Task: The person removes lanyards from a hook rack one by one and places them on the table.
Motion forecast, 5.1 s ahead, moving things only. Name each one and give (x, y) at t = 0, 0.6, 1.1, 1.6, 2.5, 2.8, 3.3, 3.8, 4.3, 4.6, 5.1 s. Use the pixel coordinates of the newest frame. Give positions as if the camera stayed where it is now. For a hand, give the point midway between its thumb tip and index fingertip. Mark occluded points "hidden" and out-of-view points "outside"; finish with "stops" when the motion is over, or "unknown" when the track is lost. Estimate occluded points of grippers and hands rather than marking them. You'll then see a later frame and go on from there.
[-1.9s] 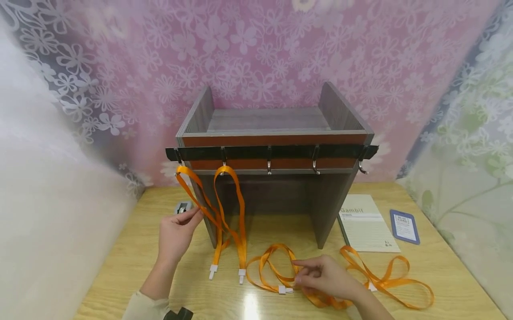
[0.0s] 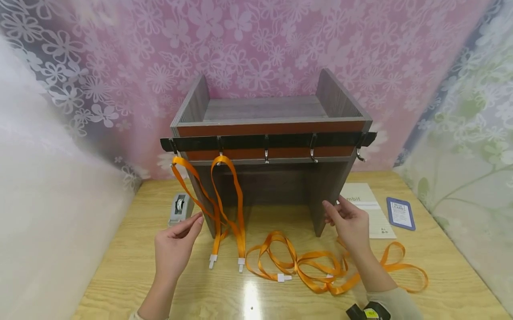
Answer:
orange lanyard with white clip: (238, 207) (238, 207) (240, 200) (242, 199) (216, 187) (198, 189) (181, 214) (173, 233) (184, 237) (200, 246) (211, 257)
left hand: (209, 217) (229, 205) (247, 199) (249, 197) (226, 194) (210, 199) (188, 224) (183, 241) (197, 248) (211, 258) (223, 273)

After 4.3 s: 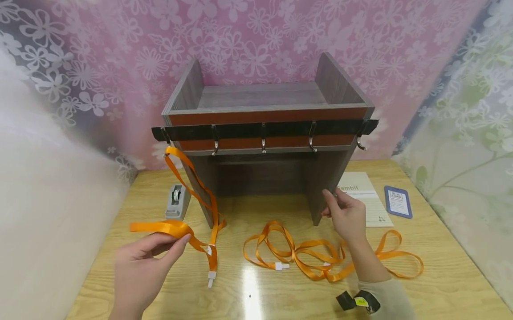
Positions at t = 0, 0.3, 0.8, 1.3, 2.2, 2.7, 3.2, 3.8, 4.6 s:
orange lanyard with white clip: (180, 230) (196, 239) (208, 248) (211, 258) (209, 260) (213, 267) (201, 272) stops
left hand: (193, 241) (208, 250) (220, 264) (227, 277) (219, 279) (218, 258) (201, 219) (201, 186) (200, 179)

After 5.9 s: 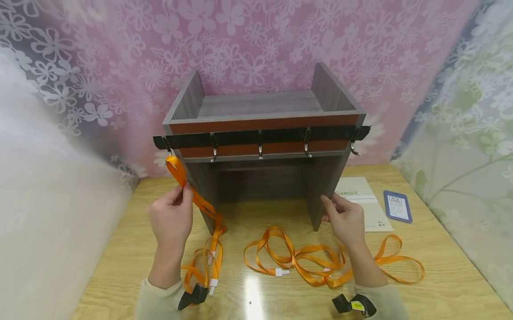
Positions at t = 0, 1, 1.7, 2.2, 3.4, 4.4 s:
orange lanyard with white clip: (201, 203) (157, 178) (103, 183) (91, 202) (145, 271) (153, 274)
left hand: (195, 184) (157, 167) (104, 170) (91, 190) (152, 246) (163, 261)

